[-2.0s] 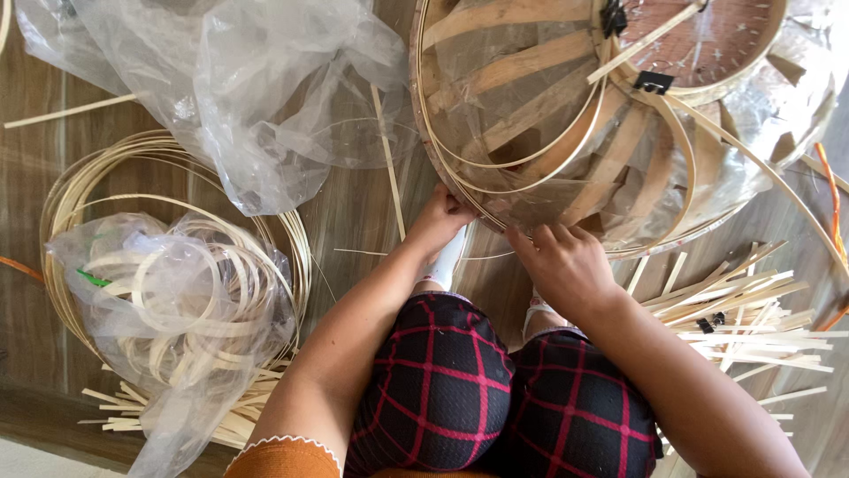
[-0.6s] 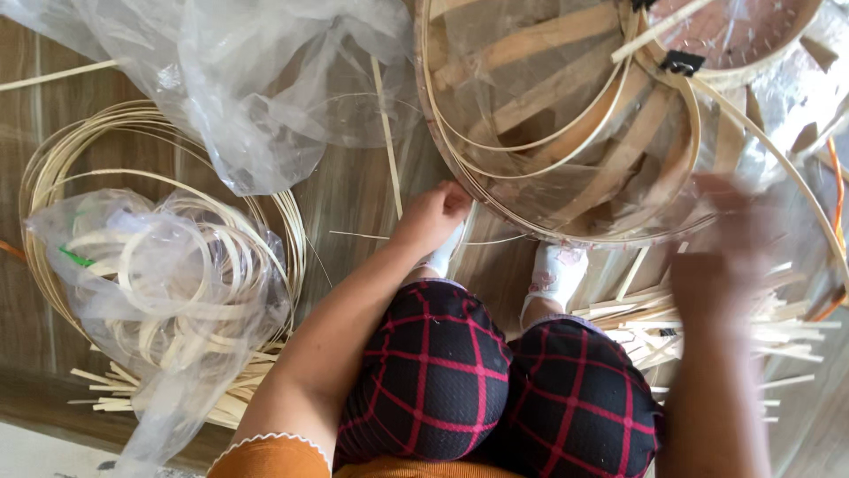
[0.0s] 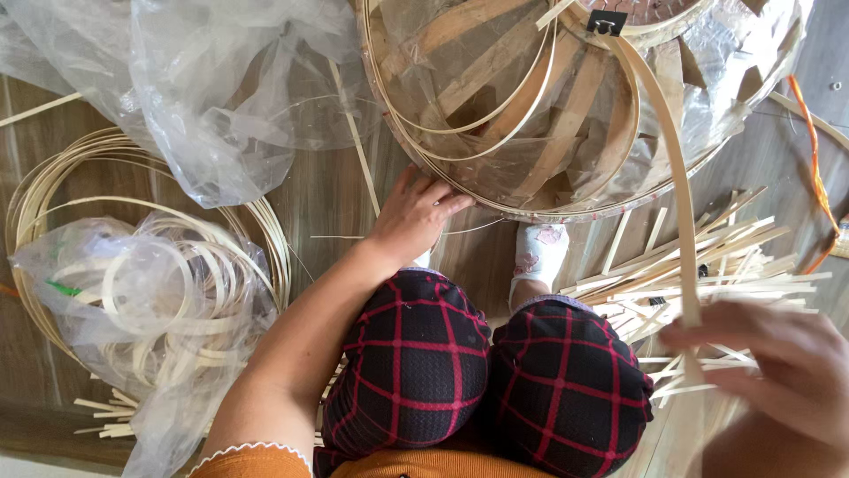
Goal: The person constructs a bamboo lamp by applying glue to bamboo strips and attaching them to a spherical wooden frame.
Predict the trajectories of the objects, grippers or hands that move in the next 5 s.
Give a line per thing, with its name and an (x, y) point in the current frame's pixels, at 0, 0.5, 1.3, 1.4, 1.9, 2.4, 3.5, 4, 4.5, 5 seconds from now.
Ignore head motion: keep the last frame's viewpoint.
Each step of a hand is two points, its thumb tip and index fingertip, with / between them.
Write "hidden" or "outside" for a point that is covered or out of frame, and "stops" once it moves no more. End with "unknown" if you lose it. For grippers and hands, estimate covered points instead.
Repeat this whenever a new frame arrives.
round wooden lamp frame: (581, 60) (598, 43) (594, 31) (594, 29) (605, 26) (601, 28) outside (576, 2) outside (595, 47)
long curved bamboo strip: (678, 179) (674, 145) (658, 132) (667, 136) (679, 136) (676, 133) (637, 134) (572, 129) stops
left hand: (448, 207)/(471, 198) (446, 208)/(474, 197) (440, 212)/(481, 198) (443, 212)/(483, 199) (428, 199)/(448, 174) (429, 200)/(456, 180) (437, 202)/(474, 189) (422, 181)/(440, 162) (433, 189)/(452, 142) (414, 164)/(381, 100)
right hand: (677, 362)/(663, 306) (553, 235)/(528, 216) (534, 229)/(515, 204) (534, 243)/(515, 218) (517, 224)/(502, 201) (517, 221)/(500, 199) (545, 208)/(534, 197) (661, 166)/(689, 146) (715, 50)/(769, 14) (632, 185)/(704, 150)

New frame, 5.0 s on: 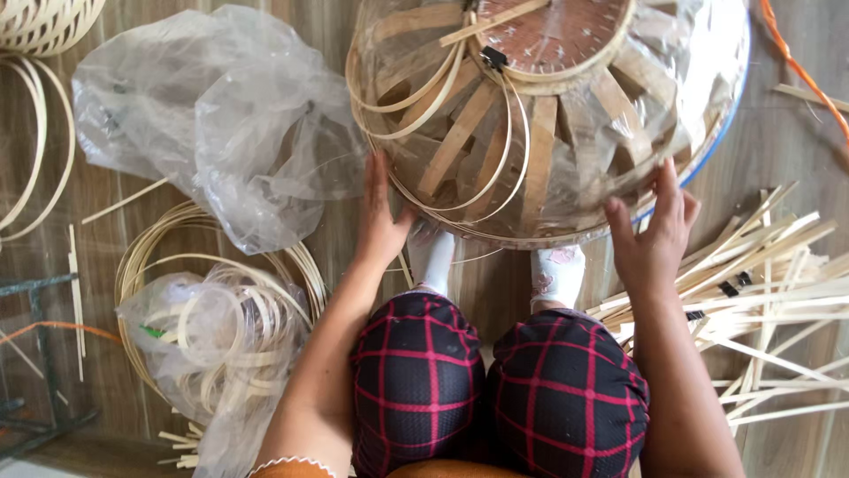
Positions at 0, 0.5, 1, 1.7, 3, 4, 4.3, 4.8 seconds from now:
round wooden lamp frame: (550, 86) (529, 76) (533, 70) (537, 65) (529, 52) (531, 86) (530, 90) (531, 94)
glue bottle with yellow cap: hidden hidden hidden hidden (660, 165) (689, 242) stops
left hand: (414, 205)/(376, 155) (412, 213)/(404, 192) (411, 217)/(405, 196) (413, 215)/(409, 197) (432, 205)/(426, 189) (419, 235)/(420, 213) stops
right hand: (612, 201)/(671, 161) (669, 249)/(679, 237) (671, 263)/(676, 253) (642, 205)/(635, 194) (626, 178)/(659, 145) (661, 243)/(699, 228) stops

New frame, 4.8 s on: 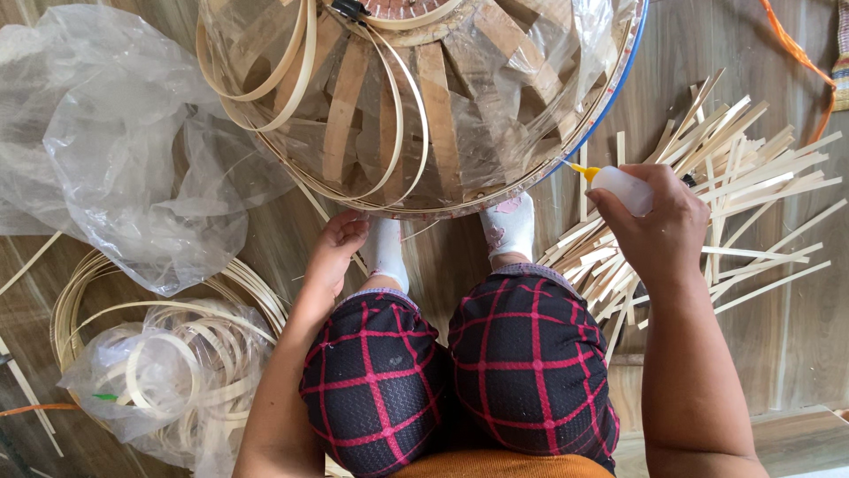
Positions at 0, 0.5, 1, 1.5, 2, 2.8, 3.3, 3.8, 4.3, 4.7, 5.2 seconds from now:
round wooden lamp frame: (422, 66) (440, 78) (432, 74) (432, 74) (432, 74) (447, 33) (383, 57) (380, 51) (369, 74) (375, 69) (346, 65)
glue bottle with yellow cap: (618, 189) (493, 232) (412, 220) (407, 216) (461, 215) outside (612, 118) (599, 137) (578, 119) (550, 163) (621, 90)
left hand: (363, 235)/(359, 213) (366, 237)/(361, 219) (362, 242)/(356, 223) (364, 240)/(359, 223) (359, 239)/(354, 220) (293, 188)/(265, 137) (186, 151)/(161, 135) (242, 184)/(252, 175) (364, 263)/(362, 259) (310, 227)/(298, 207) (316, 230)/(296, 203)
right hand: (595, 195)/(630, 176) (494, 257)/(491, 214) (411, 235)/(402, 198) (406, 230)/(397, 195) (463, 239)/(454, 195) outside (626, 118)/(611, 105) (602, 149)/(603, 128) (559, 125)/(579, 117) (539, 174)/(544, 161) (605, 94)/(632, 80)

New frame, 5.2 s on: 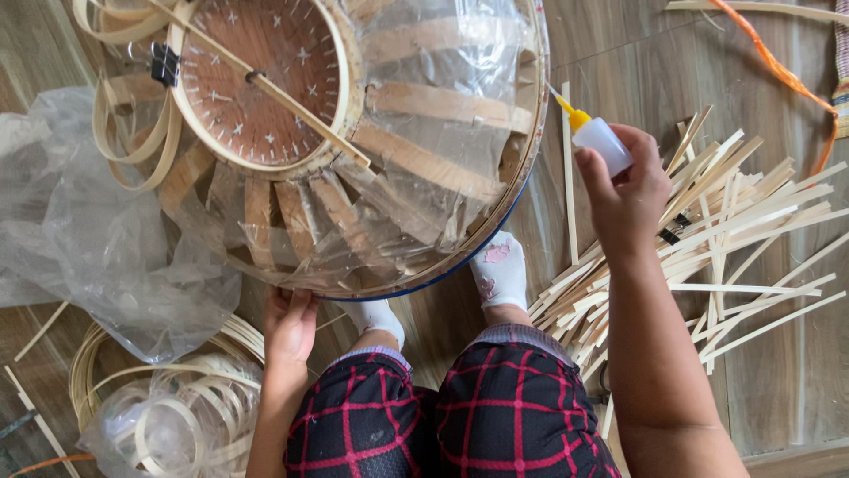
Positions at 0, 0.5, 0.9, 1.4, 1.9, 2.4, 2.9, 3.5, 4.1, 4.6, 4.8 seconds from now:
round wooden lamp frame: (325, 126) (314, 119) (316, 119) (321, 118) (322, 113) (324, 123) (313, 133) (315, 129) (312, 136) (297, 137) (304, 128)
glue bottle with yellow cap: (597, 143) (592, 117) (591, 112) (593, 110) (608, 44) (554, 202) (598, 132) (581, 86) (644, 75) (630, 119) (654, 124)
left hand: (303, 289)/(285, 261) (301, 290)/(288, 264) (303, 290)/(288, 265) (303, 290)/(289, 263) (271, 297)/(279, 262) (127, 258)/(167, 232) (226, 279)/(239, 261) (243, 281)/(257, 265) (241, 281)/(257, 270) (245, 298)/(223, 285) (282, 306)/(275, 296)
right hand: (580, 150)/(609, 132) (574, 116)/(606, 105) (569, 110)/(604, 101) (573, 111)/(606, 99) (610, 54)/(600, 42) (560, 211)/(546, 194) (580, 144)/(608, 119) (556, 92)/(592, 69) (635, 101)/(637, 77) (618, 127)/(644, 110) (604, 165)/(630, 161)

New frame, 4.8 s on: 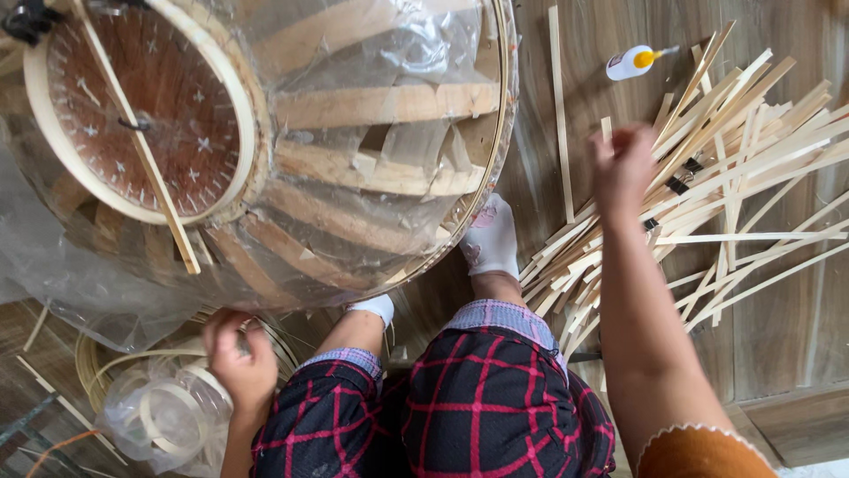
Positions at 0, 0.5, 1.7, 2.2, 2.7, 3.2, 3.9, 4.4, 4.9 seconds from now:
round wooden lamp frame: (252, 126) (303, 133) (325, 199) (340, 200) (348, 198) (344, 201) (348, 210) (333, 219) (305, 167)
straight flat bamboo strip: (561, 113) (550, 155) (381, 371) (353, 358) (323, 367) (332, 345) (325, 344) (398, 316) (495, 195)
left hand: (253, 323)/(243, 313) (306, 319)/(312, 301) (325, 332)/(328, 310) (332, 329)/(337, 307) (336, 327)/(332, 307) (334, 330)/(347, 310) (334, 324)/(358, 305) (338, 330)/(348, 315) (206, 281)/(206, 267)
right hand: (593, 137)/(622, 131) (596, 219)/(599, 206) (518, 364)/(486, 342) (454, 321)/(419, 313) (452, 329)/(402, 326) (452, 302)/(410, 308) (455, 315)/(424, 301) (545, 297)/(524, 281) (509, 207)/(515, 191)

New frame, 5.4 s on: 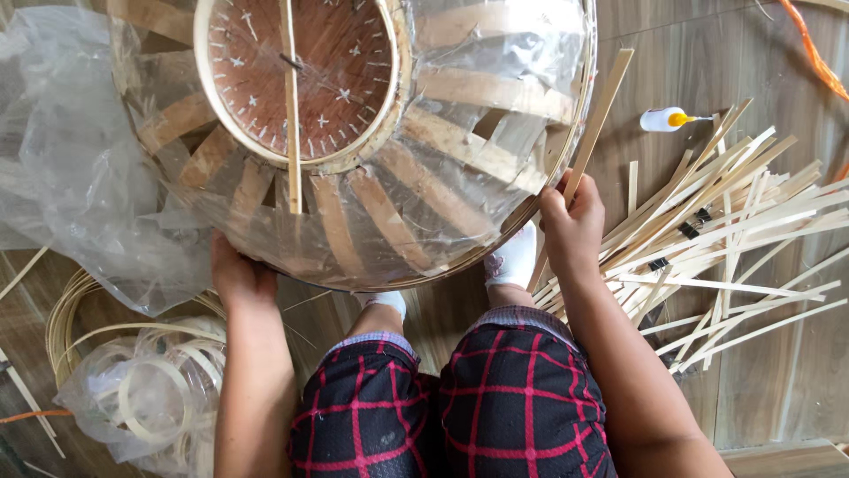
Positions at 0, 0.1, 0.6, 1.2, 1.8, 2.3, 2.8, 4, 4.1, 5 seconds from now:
round wooden lamp frame: (352, 113) (348, 108) (337, 93) (321, 116) (387, 147) (391, 149) (381, 151) (395, 164) (394, 168) (355, 145)
straight flat bamboo strip: (578, 170) (568, 180) (586, 19) (657, 229) (475, 253) (451, 263) (436, 265) (501, 216) (504, 217) (533, 175)
left hand: (221, 227)/(231, 205) (206, 216)/(217, 196) (231, 267)/(250, 242) (263, 261)/(292, 240) (349, 301)/(355, 283) (368, 284)/(372, 270) (367, 284)/(373, 267) (384, 293)/(416, 268) (386, 291)/(417, 266) (437, 269)/(471, 227)
right hand: (547, 191)/(549, 182) (540, 197)/(543, 188) (587, 42)/(570, 59) (633, 234)/(613, 209) (529, 246)/(493, 241) (500, 258)/(467, 256) (481, 268)/(450, 258) (506, 211)/(489, 216) (505, 214)/(488, 217) (554, 136)/(570, 111)

